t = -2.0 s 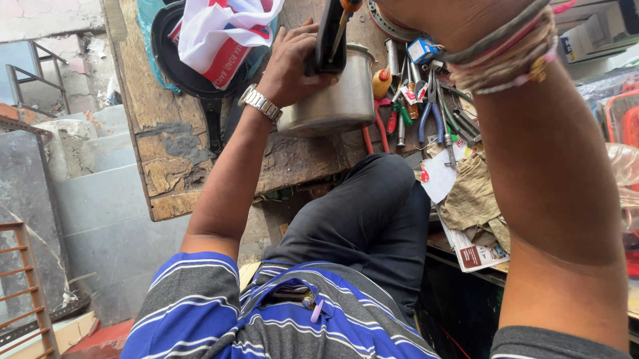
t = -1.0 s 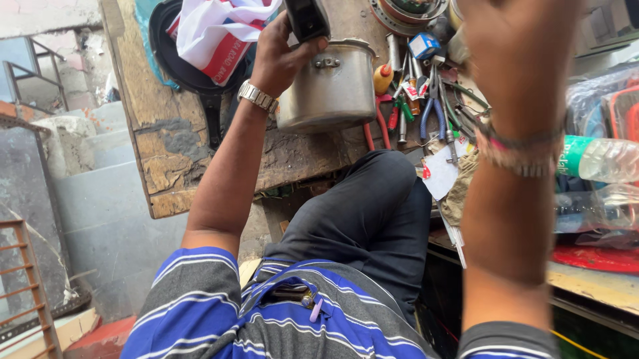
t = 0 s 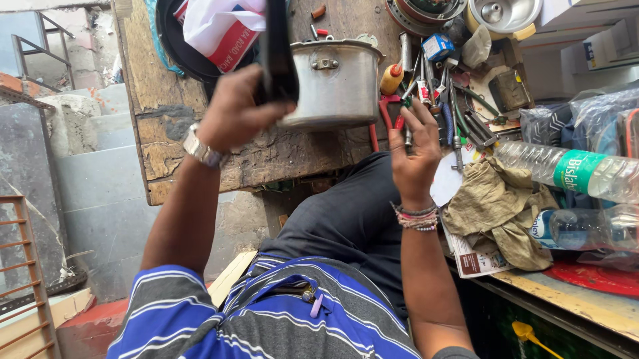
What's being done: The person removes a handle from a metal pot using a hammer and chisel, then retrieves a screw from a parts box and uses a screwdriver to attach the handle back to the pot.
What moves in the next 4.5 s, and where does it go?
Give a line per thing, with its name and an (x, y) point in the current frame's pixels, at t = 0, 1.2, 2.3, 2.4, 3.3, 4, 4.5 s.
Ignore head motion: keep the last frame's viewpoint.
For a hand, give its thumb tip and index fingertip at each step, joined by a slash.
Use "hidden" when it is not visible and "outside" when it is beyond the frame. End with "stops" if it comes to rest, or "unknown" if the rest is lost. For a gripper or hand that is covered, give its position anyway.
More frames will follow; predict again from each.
black pot handle with metal end: (278, 52) hidden (305, 150) stops
long metal screw: hidden (406, 139) (436, 121) (434, 120) (423, 116) (424, 118) (409, 108)
left hand: (292, 109)/(286, 93) (384, 140)/(401, 110) (260, 157)/(253, 152) (261, 156)/(254, 151) (264, 155)/(246, 138) (268, 153)/(255, 132) (322, 138)/(305, 57)
right hand: (395, 130)/(408, 108) (400, 140)/(391, 123) (430, 125)/(460, 96) (429, 124)/(458, 96) (422, 121)/(431, 103) (423, 123)/(436, 103) (412, 113)/(421, 103)

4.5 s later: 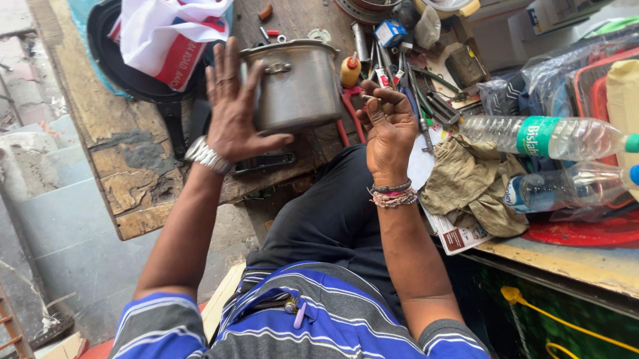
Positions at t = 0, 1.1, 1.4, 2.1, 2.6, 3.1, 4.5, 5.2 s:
metal pressure cooker pot: (294, 85) (319, 78) (319, 77) (318, 77) (317, 77) (311, 79) (257, 39) (244, 37)
long metal screw: (369, 97) (349, 57) (349, 57) (348, 58) (341, 57) (361, 29) (346, 116) hidden
left hand: (288, 140)/(255, 60) (343, 126)/(322, 47) (343, 126)/(322, 46) (342, 126)/(322, 47) (339, 126)/(319, 47) (331, 130)/(308, 48) (263, 75)/(199, 26) (249, 117)/(196, 71)
right hand: (373, 101)/(380, 90) (347, 54)/(353, 45) (348, 54)/(355, 45) (347, 54)/(354, 47) (339, 55)/(360, 50) (358, 34)/(365, 25) (348, 134)/(348, 124) (333, 186)/(331, 176)

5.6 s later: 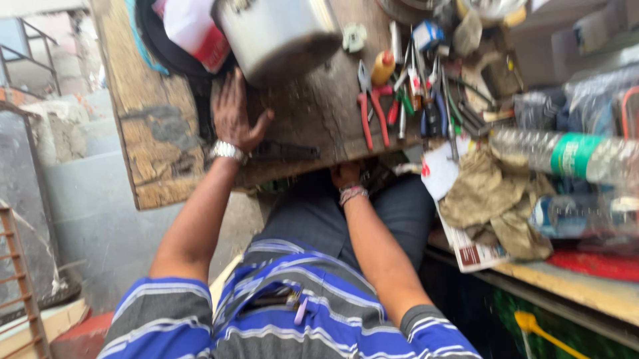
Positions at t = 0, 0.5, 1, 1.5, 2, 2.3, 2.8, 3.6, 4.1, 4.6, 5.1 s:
left hand: (272, 110)/(236, 67) (274, 115)/(245, 76) stops

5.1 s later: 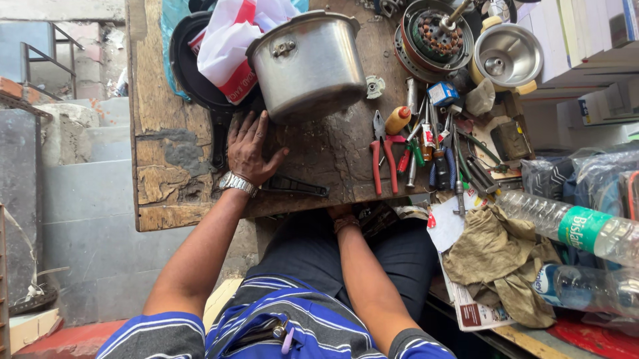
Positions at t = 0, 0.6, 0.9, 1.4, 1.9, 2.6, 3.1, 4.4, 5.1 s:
clear plastic parts box: hidden hidden hidden hidden hidden (351, 210) (362, 229) (344, 261) (281, 196)
clear plastic box lid: hidden hidden hidden hidden hidden (351, 213) (362, 233) (345, 263) (285, 193)
crumpled whitish plastic pouch: hidden hidden hidden hidden hidden hidden hidden (339, 257) (281, 198)
left hand: (285, 149)/(264, 110) (285, 146)/(263, 107) (284, 147)/(262, 109) (285, 146)/(263, 107) (288, 145)/(265, 105) (287, 144)/(262, 104) (287, 144)/(263, 104) (297, 233)/(288, 218) (224, 213)/(221, 208)

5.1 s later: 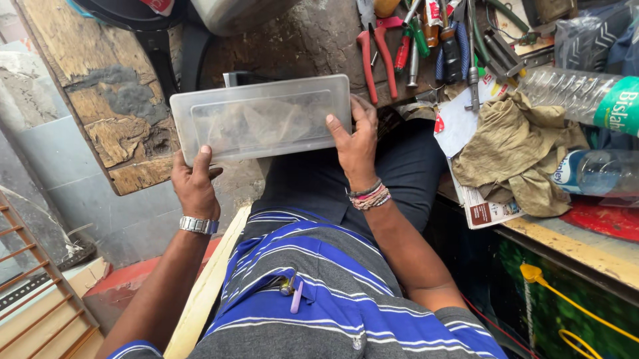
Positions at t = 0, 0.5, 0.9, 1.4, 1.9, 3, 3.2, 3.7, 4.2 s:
clear plastic box lid: (262, 117) (492, 88) (445, 79) stops
crumpled whitish plastic pouch: (262, 122) (263, 120) (266, 120) (214, 130) (223, 152) stops
left hand: (204, 150)/(200, 145) (218, 142)/(170, 120) (265, 140)/(245, 104) (294, 131)/(280, 132) (313, 99)/(313, 103) (314, 107)/(310, 119) (320, 123)/(316, 106) (316, 111)/(308, 109) (309, 92)/(314, 116)
right hand: (329, 116)/(348, 92) (485, 133)/(490, 130) (467, 114)/(508, 97) (358, 146)/(358, 137) (365, 149)/(363, 143) (326, 116)/(326, 100) (327, 113)/(326, 98) (322, 116)/(323, 103) (317, 120)/(318, 108)

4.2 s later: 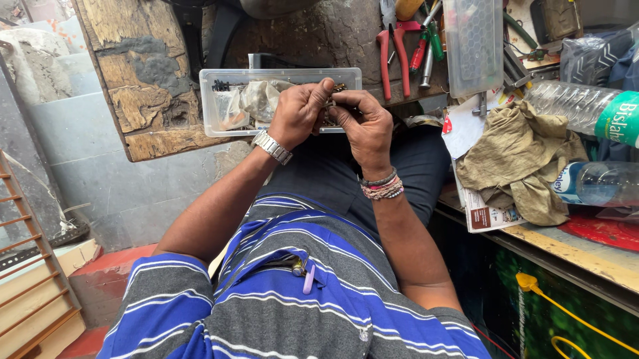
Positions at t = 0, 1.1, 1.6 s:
long metal screw: (330, 103) (349, 96) hidden
small metal nut: (329, 102) hidden (365, 85)
left hand: (327, 83)/(328, 109) (342, 103)/(343, 118) outside
right hand: (332, 109)/(335, 97) (359, 93)/(351, 87) (380, 111)/(378, 107)

